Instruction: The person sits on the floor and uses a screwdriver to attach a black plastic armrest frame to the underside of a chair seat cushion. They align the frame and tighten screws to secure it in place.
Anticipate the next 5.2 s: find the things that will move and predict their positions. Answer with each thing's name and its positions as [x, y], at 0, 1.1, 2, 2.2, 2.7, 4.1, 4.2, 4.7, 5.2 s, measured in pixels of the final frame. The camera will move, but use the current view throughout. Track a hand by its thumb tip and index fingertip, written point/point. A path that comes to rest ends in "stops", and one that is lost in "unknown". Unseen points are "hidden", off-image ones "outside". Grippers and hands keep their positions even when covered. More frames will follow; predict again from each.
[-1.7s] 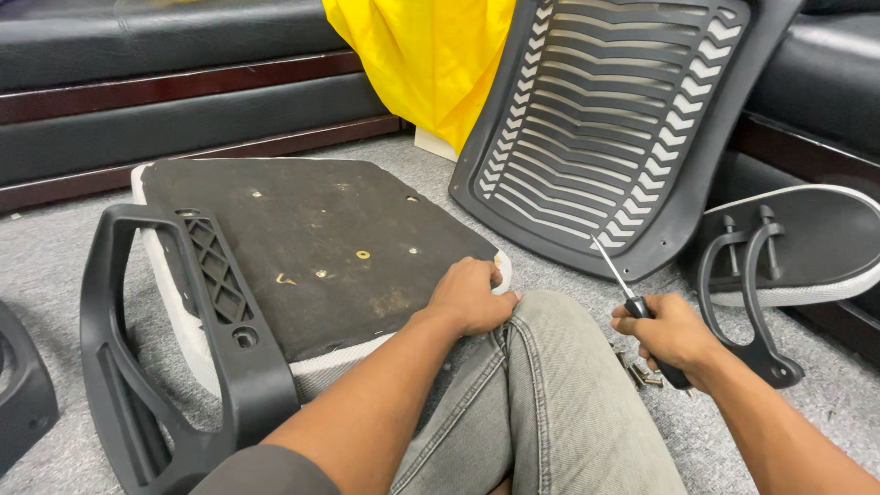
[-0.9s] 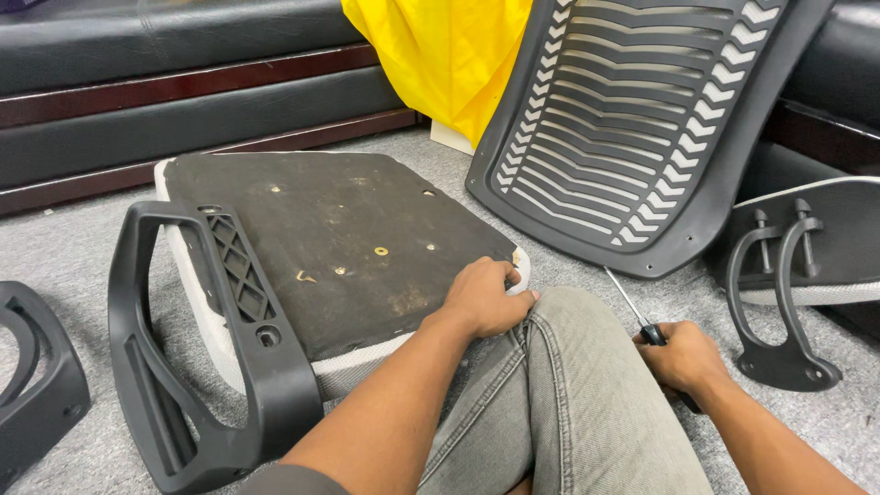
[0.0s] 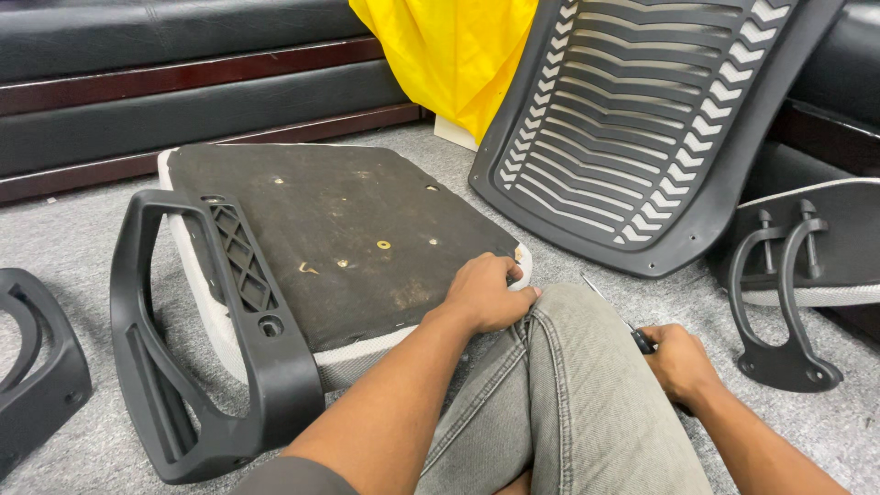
black-handled screwdriver: [639, 340] [610, 236] [560, 279] [560, 281] [551, 282] [494, 200] [475, 206] [400, 235] [350, 257]
black plastic armrest frame: [213, 334] [213, 334] [213, 334] [213, 334] [213, 334] [213, 334] [213, 334] [209, 308] [209, 315]
metal screw: hidden hidden hidden hidden hidden [464, 236] [446, 242] [359, 270] [303, 297]
left hand: [535, 295]/[514, 277] [499, 294]/[486, 266] [502, 280]/[487, 260] [502, 278]/[487, 259] [499, 275]/[487, 257] [438, 276]/[425, 255] [422, 267]/[408, 247] [314, 308]/[266, 244] [288, 323]/[269, 304]
right hand: [621, 356]/[628, 346] [589, 260]/[586, 254] [574, 304]/[560, 300] [577, 300]/[565, 298] [595, 339]/[593, 338] [469, 227]/[477, 230] [451, 232]/[456, 236] [366, 264]/[370, 269] [309, 289]/[313, 293]

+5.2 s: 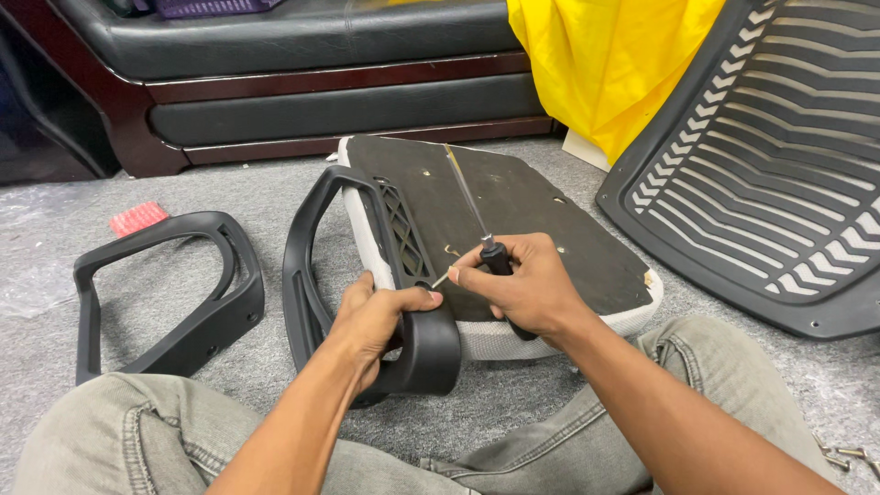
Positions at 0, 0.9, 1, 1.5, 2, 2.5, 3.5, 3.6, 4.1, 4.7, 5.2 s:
black-handled screwdriver: [492, 250] [485, 261] [485, 261] [463, 263] [452, 256] [441, 261] [472, 243] [489, 229] [519, 215] [507, 204] [490, 202]
left hand: [430, 300]/[409, 282] [442, 306]/[411, 284] [443, 305]/[410, 283] [441, 315]/[404, 283] [440, 315]/[409, 274] [442, 317]/[408, 277] [441, 302]/[375, 229] [441, 301]/[401, 225] [440, 291]/[444, 271] [443, 292]/[441, 283] [442, 290]/[441, 286]
right hand: [453, 272]/[454, 277] [453, 284]/[452, 284] [453, 285]/[450, 284] [439, 289]/[441, 292] [437, 287]/[435, 279] [431, 289]/[435, 293] [506, 271]/[495, 236] [531, 255]/[525, 231] [571, 206]/[555, 174] [554, 191]/[539, 160] [531, 184]/[519, 154]

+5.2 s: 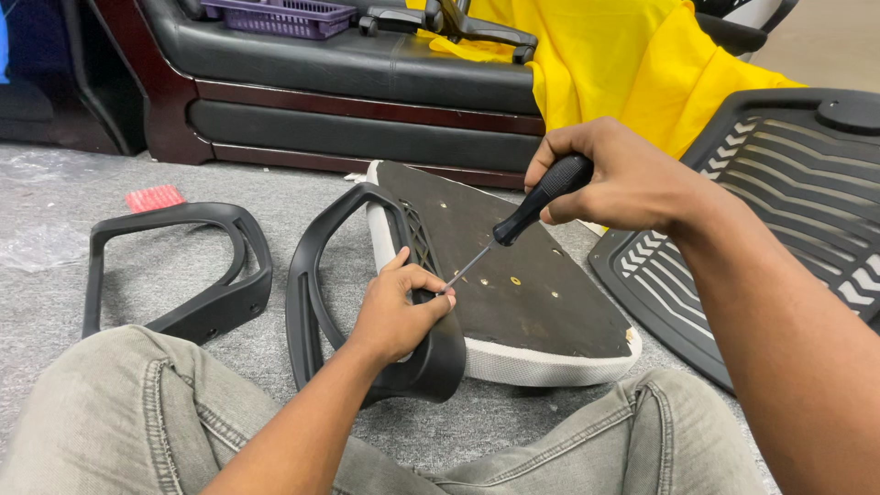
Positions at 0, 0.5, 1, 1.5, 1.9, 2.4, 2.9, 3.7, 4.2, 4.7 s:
black-handled screwdriver: [510, 228] [503, 227] [499, 232] [496, 226] [501, 234] [494, 246] [503, 229] stops
right hand: [549, 219]/[541, 193] [541, 213]/[532, 190] [536, 211]/[530, 193] [526, 205]/[518, 183] [508, 198]/[523, 195] [498, 209]/[520, 205] [540, 212]/[524, 193] [540, 205]/[520, 187] [509, 186]/[531, 185] [519, 184]/[534, 180]

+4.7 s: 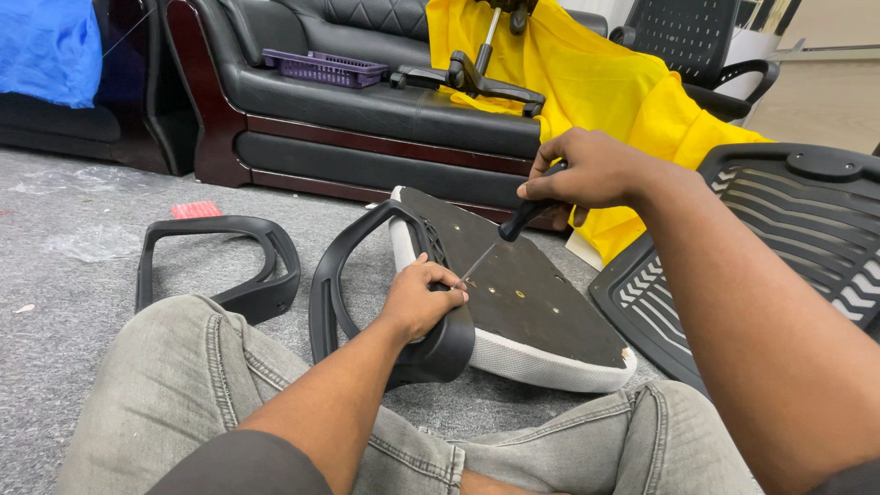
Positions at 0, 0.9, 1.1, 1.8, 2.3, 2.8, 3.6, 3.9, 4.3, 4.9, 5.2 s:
right hand: [530, 195]/[542, 194] [535, 194]/[553, 195] [525, 190]/[532, 184] [520, 178]/[541, 187] [524, 188]/[548, 192] [531, 195]/[539, 195] [527, 195]/[530, 177] [528, 194]/[554, 201] [515, 197]/[537, 185] [518, 195]/[536, 190] [523, 193]/[546, 196]

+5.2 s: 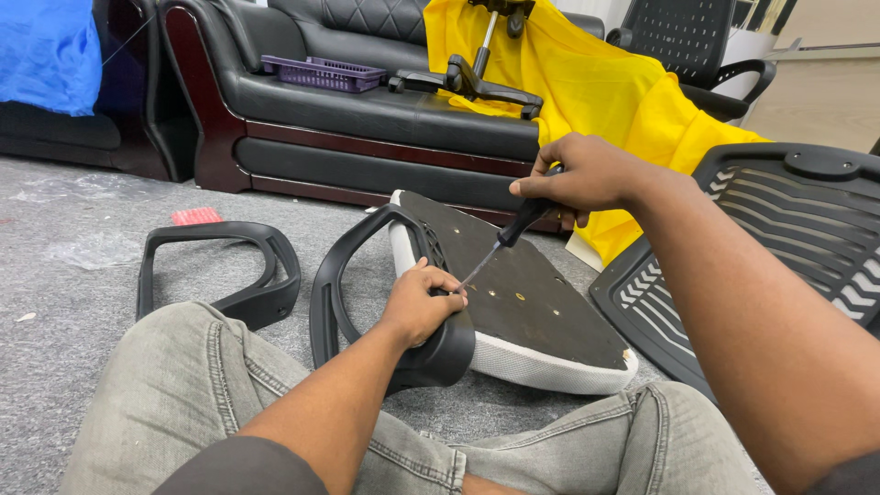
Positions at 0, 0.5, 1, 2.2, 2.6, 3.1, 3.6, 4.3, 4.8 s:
right hand: [521, 194]/[544, 197] [525, 202]/[542, 195] [518, 199]/[522, 180] [519, 202]/[536, 197] [510, 193]/[525, 180] [512, 198]/[533, 195] [507, 187]/[525, 193] [521, 199]/[525, 180] [514, 192]/[529, 177]

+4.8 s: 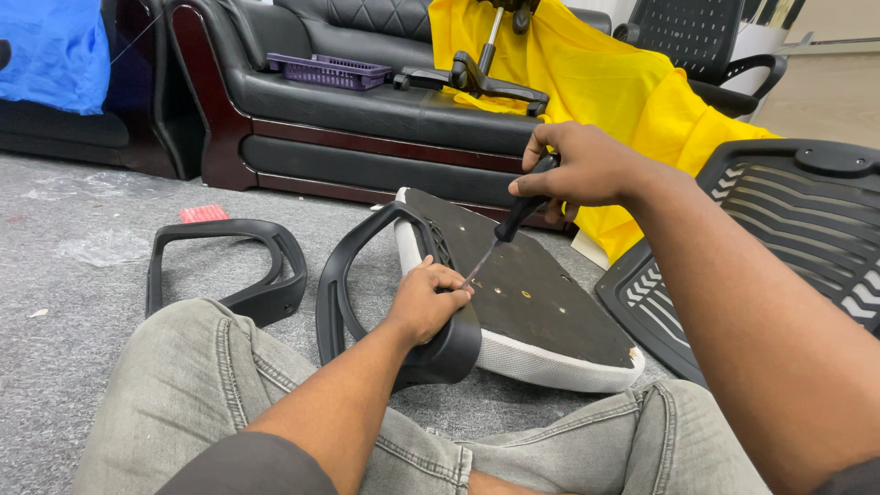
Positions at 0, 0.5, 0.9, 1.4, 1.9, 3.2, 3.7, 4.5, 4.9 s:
right hand: [520, 190]/[535, 175] [519, 193]/[538, 194] [525, 201]/[533, 185] [536, 202]/[536, 191] [520, 194]/[536, 193] [517, 193]/[533, 188] [521, 207]/[527, 188] [522, 204]/[522, 187] [522, 204]/[528, 192]

